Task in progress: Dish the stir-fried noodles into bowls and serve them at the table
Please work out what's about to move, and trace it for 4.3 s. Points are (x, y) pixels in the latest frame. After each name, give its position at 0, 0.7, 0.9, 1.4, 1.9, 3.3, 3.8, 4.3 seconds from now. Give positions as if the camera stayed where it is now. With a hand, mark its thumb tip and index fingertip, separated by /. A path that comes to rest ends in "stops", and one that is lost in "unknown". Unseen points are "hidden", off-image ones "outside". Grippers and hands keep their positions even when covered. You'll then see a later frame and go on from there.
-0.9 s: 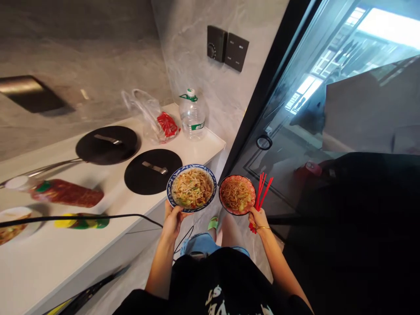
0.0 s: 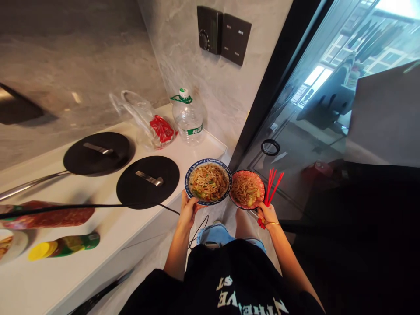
blue patterned bowl of noodles: (209, 181) (201, 179) (196, 182) (182, 190) (185, 186) (192, 178) (209, 180) (248, 186)
pink bowl of noodles: (247, 190) (243, 184) (238, 181) (227, 185) (230, 181) (197, 157) stops
bunch of red chopsticks: (269, 194) (265, 187) (260, 183) (250, 183) (250, 180) (211, 150) (234, 161) (254, 153)
black-framed sliding glass door: (335, 149) (335, 149) (335, 149) (335, 149) (335, 149) (335, 149) (335, 149) (321, 124)
left hand: (199, 199)/(193, 187) (193, 195)/(187, 186) (190, 199)/(183, 190) (176, 210)/(168, 200) (179, 203)/(171, 195) (197, 191)/(186, 192) (212, 195)/(202, 193) (251, 203)/(240, 199)
right hand: (257, 202)/(263, 208) (252, 196)/(259, 201) (249, 193)/(256, 198) (239, 194)/(246, 198) (241, 189)/(247, 192) (205, 158)/(209, 160) (244, 162)/(241, 162) (261, 147)/(257, 149)

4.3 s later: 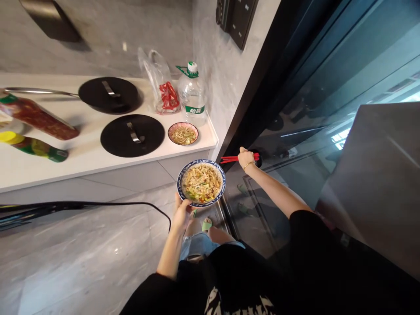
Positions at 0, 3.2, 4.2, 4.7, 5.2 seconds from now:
blue patterned bowl of noodles: (201, 183) (255, 177) (411, 260) outside outside
pink bowl of noodles: (183, 134) hidden hidden hidden outside
bunch of red chopsticks: (235, 158) hidden hidden hidden outside
black-framed sliding glass door: (322, 162) outside outside outside hidden
left hand: (192, 200)/(186, 190) (238, 173)/(241, 165) (403, 247)/(401, 243) outside outside

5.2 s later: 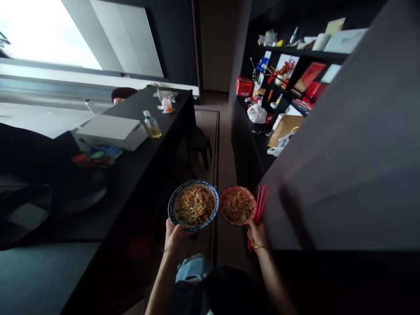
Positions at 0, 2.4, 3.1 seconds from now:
blue patterned bowl of noodles: (194, 206) (140, 117) (138, 118)
pink bowl of noodles: (237, 205) hidden (147, 108)
bunch of red chopsticks: (259, 211) hidden (141, 114)
left hand: (186, 224)/(179, 216) (146, 118)/(142, 120) (153, 122)/(149, 125)

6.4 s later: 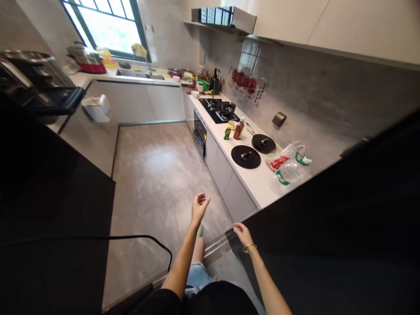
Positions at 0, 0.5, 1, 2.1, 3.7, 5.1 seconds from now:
red chili sauce bottle with white cap: (239, 129) (239, 129) (238, 128) (259, 285) hidden hidden
green bottle with yellow cap: (228, 132) (228, 132) (226, 132) (294, 295) hidden hidden
left hand: (210, 197)/(205, 194) (221, 138)/(218, 135) (228, 134)/(227, 131) (276, 266)/(303, 298) unknown
right hand: (234, 228)/(234, 226) (233, 142)/(236, 144) (238, 118)/(241, 119) (268, 274)/(270, 283) unknown

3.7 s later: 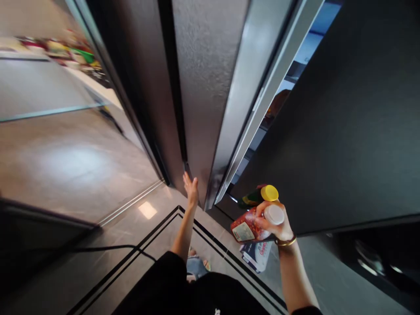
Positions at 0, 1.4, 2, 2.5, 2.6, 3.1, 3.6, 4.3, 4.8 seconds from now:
red chili sauce bottle with white cap: (255, 225) (184, 130) (188, 126) (180, 137) (179, 132) (171, 135) hidden hidden hidden
green bottle with yellow cap: (259, 196) (201, 101) (205, 119) (202, 129) (196, 130) (148, 164) hidden hidden hidden
dark gray refrigerator door: (233, 105) (82, 29) (80, 19) (80, 19) (80, 19) (80, 19) (126, 42) (153, 108) hidden
left hand: (202, 180)/(197, 176) (116, 172)/(46, 165) (193, 139)/(176, 123) (188, 132)/(176, 123) (181, 131)/(169, 126) (37, 172)/outside (116, 169)/(122, 163) (127, 153)/(136, 150) (67, 110)/(77, 113)
right hand: (256, 220)/(258, 217) (182, 108)/(191, 104) (196, 113)/(197, 107) (213, 121)/(202, 122) (206, 122)/(194, 125) (140, 165)/(140, 166) (215, 171)/(202, 175) (117, 151)/(108, 153) (86, 120)/(91, 124)

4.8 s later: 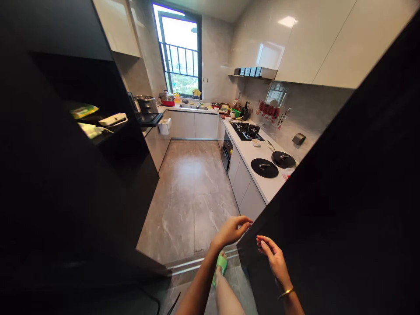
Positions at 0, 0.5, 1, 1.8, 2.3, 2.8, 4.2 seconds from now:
shallow white bowl: hidden (228, 119) (228, 119) (228, 119) (228, 118) (214, 109) (193, 113)
metal spoon: hidden hidden hidden (225, 112) (225, 113) (210, 102) hidden
left hand: (251, 223)/(254, 223) (203, 140)/(203, 143) (221, 122)/(222, 124) (216, 111)/(216, 113) (225, 114)/(225, 115) (210, 103)/(210, 105) (192, 109)/(190, 110)
right hand: (262, 241)/(257, 237) (223, 146)/(222, 149) (230, 136)/(231, 139) (226, 116)/(225, 117) (226, 114)/(228, 116) (213, 104)/(215, 106) (199, 104)/(200, 103)

